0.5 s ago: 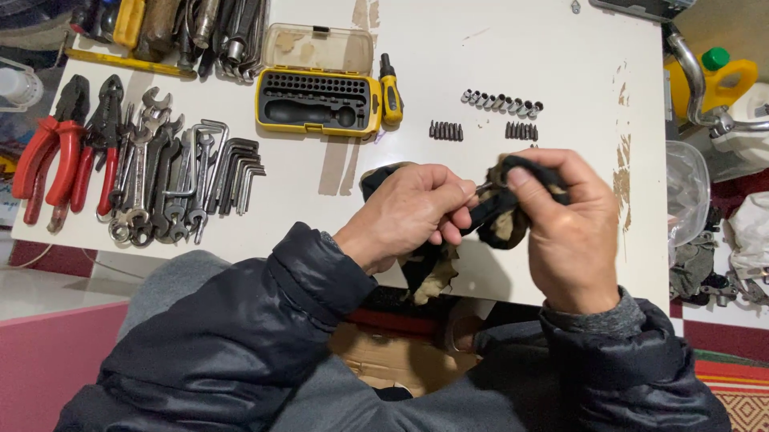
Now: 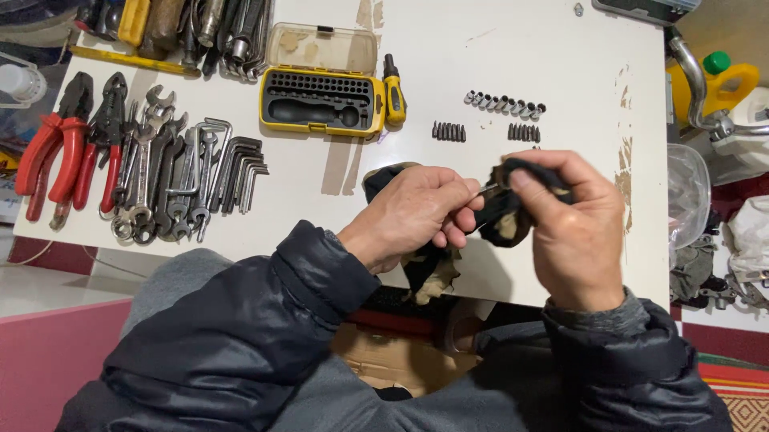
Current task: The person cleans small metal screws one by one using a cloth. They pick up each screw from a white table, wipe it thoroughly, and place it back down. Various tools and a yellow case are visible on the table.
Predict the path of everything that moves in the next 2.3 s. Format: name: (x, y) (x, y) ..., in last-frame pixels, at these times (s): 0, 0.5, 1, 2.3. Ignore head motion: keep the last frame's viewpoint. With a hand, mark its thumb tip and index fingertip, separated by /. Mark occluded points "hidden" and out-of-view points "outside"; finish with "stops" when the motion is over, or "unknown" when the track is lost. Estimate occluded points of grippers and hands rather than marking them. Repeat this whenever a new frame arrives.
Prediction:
black and camouflage cloth: (500, 212) (499, 214) (485, 226) (482, 227)
left hand: (477, 182)/(478, 211) (476, 179)/(477, 208) (479, 191)/(470, 210) (474, 198)/(462, 199)
right hand: (511, 174)/(516, 157) (511, 180)/(509, 161) (495, 191)/(487, 188) (492, 191)/(485, 200)

